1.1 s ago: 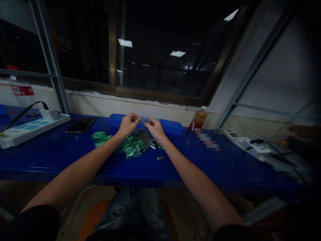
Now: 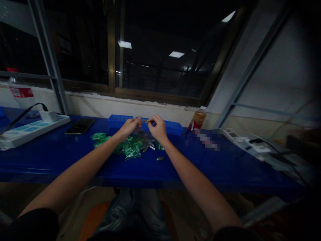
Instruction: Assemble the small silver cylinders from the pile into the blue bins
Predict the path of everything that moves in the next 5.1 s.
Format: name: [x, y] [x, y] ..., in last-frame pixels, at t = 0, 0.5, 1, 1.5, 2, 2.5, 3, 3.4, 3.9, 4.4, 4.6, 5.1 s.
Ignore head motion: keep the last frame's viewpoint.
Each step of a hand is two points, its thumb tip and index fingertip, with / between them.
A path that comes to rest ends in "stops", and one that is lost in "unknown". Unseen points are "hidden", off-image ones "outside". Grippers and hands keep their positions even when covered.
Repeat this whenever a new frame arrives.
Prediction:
small clear plastic bag: [144, 123] [142, 124] [141, 123] [141, 126] [143, 123] [139, 116] [143, 119] [143, 119] [143, 120] [178, 121] hidden hidden
small clear plastic bag: hidden hidden hidden hidden hidden hidden hidden hidden hidden hidden [130, 129] [138, 120]
left hand: [142, 117]/[141, 125] [141, 124]/[141, 125] [140, 123]/[141, 124] [138, 125]/[140, 126] [141, 122]/[143, 123] [141, 119]/[140, 122] [143, 122]/[140, 121] [143, 122]/[140, 121] [141, 122]/[140, 123] [128, 133]/[123, 132] [130, 130]/[127, 128] [138, 120]/[134, 118]
right hand: [150, 123]/[147, 124] [148, 123]/[143, 123] [143, 123]/[142, 123] [141, 125]/[142, 124] [146, 126]/[143, 125] [143, 122]/[146, 121] [142, 123]/[144, 123] [142, 121]/[147, 123] [144, 121]/[148, 122] [176, 122]/[177, 122] [172, 122]/[174, 120] [140, 124]/[140, 125]

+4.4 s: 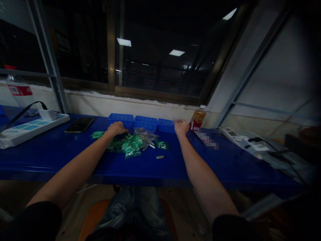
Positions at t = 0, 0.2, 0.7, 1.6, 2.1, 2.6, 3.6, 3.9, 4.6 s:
small clear plastic bag: hidden [130, 128] [138, 118] [142, 122] [142, 119] stops
left hand: [128, 132]/[123, 131] [130, 129]/[127, 127] [138, 119]/[134, 117] [141, 120]/[140, 121] [140, 120]/[138, 118] [140, 120]/[139, 119] [141, 119]/[140, 120] [141, 119]/[139, 122] [142, 119]/[140, 123]
right hand: [176, 121]/[176, 121] [172, 120]/[174, 119] [140, 123]/[140, 123] [149, 121]/[143, 120] [144, 121]/[145, 119] [144, 121]/[144, 124] stops

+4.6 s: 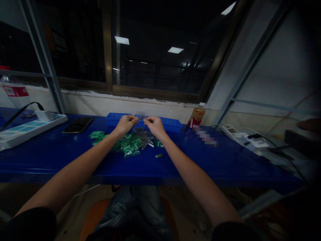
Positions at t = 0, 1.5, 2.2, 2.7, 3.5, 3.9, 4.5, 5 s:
small clear plastic bag: [141, 116] [170, 118] hidden hidden hidden hidden hidden hidden
left hand: [141, 118]/[138, 122] [135, 127]/[135, 128] unknown
right hand: [144, 120]/[144, 123] [169, 116]/[170, 115] [157, 119]/[157, 120] [142, 125]/[142, 127] [143, 121]/[143, 124] [143, 121]/[144, 124] [143, 122]/[143, 125] [142, 123]/[142, 123]

